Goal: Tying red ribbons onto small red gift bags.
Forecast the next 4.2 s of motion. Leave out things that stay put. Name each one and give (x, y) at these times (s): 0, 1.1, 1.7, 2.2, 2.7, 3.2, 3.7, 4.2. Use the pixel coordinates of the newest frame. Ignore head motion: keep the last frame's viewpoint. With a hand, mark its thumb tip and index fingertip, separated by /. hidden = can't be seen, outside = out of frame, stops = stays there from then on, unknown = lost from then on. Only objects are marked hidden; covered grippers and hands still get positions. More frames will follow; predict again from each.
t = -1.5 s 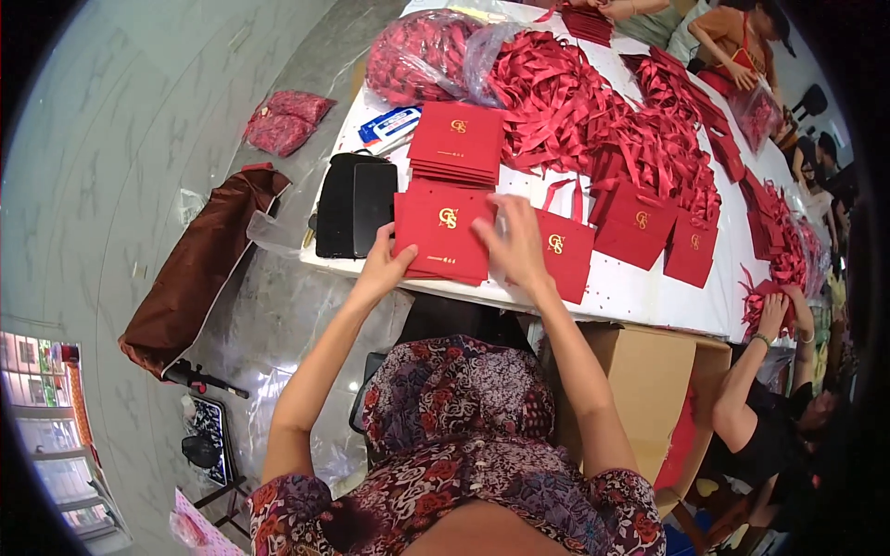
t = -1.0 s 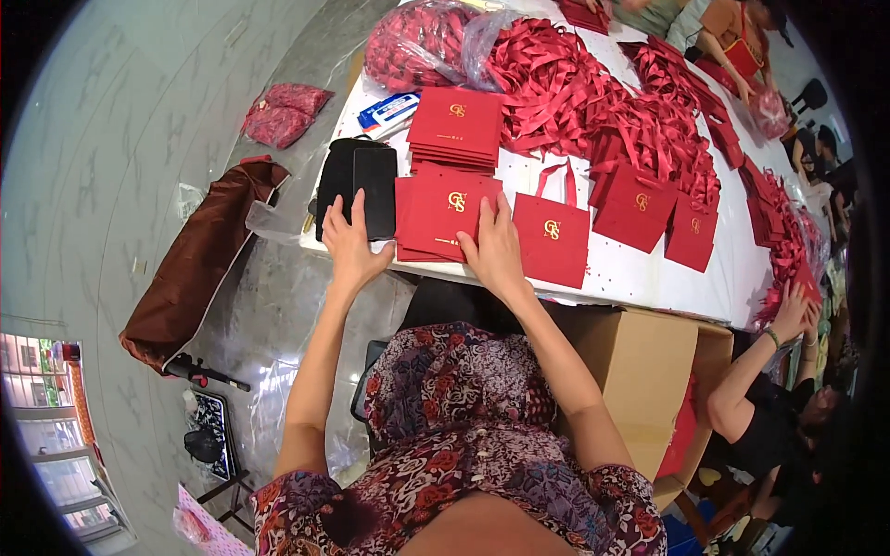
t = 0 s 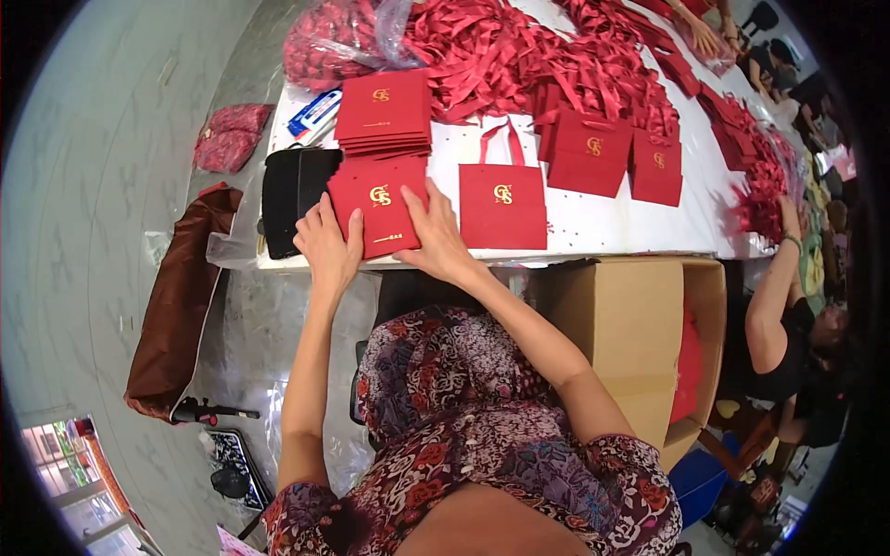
red gift bag with ribbon handle: (502, 207) (484, 211) (486, 220) (491, 214) (491, 214) (492, 233) (496, 240) (492, 247)
red satin ribbon: hidden (482, 126) (497, 164) (475, 252) (504, 278) (526, 243) stops
left hand: (360, 216)/(322, 193) (487, 266)/(489, 228) (491, 242)/(489, 225) (478, 198)/(488, 204) (500, 219)/(497, 216) (491, 205)/(488, 179) (495, 207)/(500, 192) (500, 217)/(511, 206)
right hand: (397, 254)/(408, 185) (490, 132)/(492, 117) (497, 190)/(508, 193) (494, 255)/(500, 251) (526, 196)/(520, 196) (515, 197)/(517, 195) (511, 201)/(517, 200) (518, 202)/(522, 211)

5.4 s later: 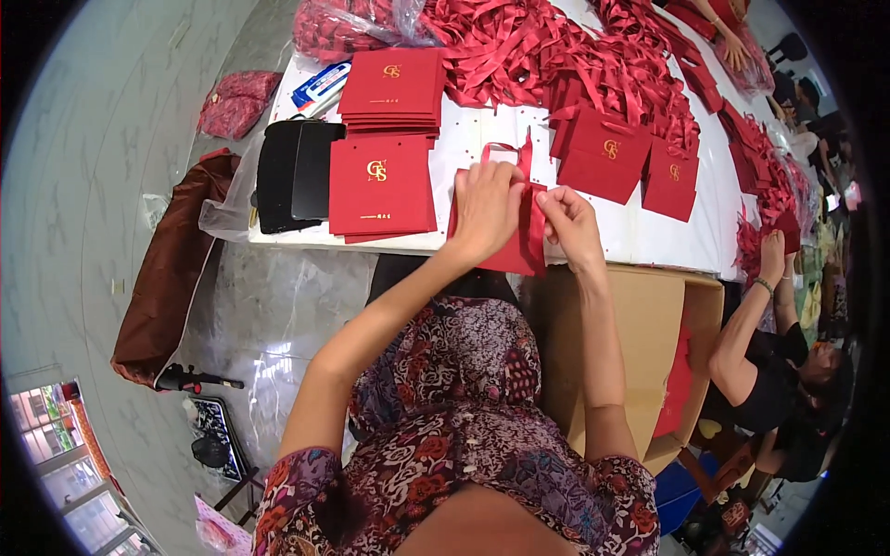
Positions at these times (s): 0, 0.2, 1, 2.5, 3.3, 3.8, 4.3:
red gift bag with ribbon handle: (498, 229) (493, 222) (493, 222) (500, 242) (503, 251) (495, 249) (496, 247)
red satin ribbon: (535, 234) (532, 210) (545, 200) (517, 211) (517, 230) stops
left hand: (521, 188)/(516, 175) (526, 223)/(519, 212) (486, 210)/(482, 203) (484, 200)/(474, 188) (490, 212)/(482, 205) (493, 196)/(479, 185) (508, 174)/(502, 168)
right hand: (537, 197)/(539, 207) (542, 179)/(542, 190) (495, 222)/(498, 209) (498, 206)/(504, 197) (504, 159)/(505, 166) (517, 181)/(529, 187) (526, 174)/(528, 180)

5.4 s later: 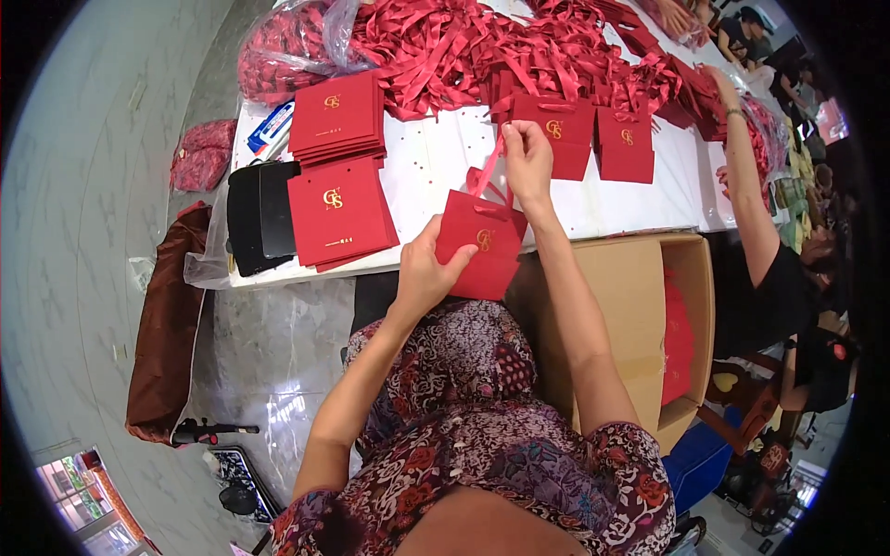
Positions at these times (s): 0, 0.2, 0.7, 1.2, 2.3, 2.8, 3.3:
red gift bag with ribbon handle: (480, 247) (475, 251) (484, 187) (635, 161) (625, 159) stops
flat red gift bag with gold logo: (339, 208) (339, 208) (339, 208) (338, 208) (452, 227) (455, 227) (460, 240)
red satin ribbon: hidden hidden hidden hidden (445, 120) (491, 137) (483, 208)
left hand: (474, 246)/(463, 223) (466, 251)/(453, 231) (468, 193)/(452, 176) (394, 228)/(375, 196) (478, 278)/(477, 240) (461, 216)/(453, 187) (461, 217)/(452, 188)
right hand: (506, 126)/(504, 129) (504, 132)/(500, 131) (523, 188)/(533, 168) (647, 159)/(665, 162) (451, 138)/(444, 127) (540, 139)/(538, 135) (482, 202)/(484, 196)

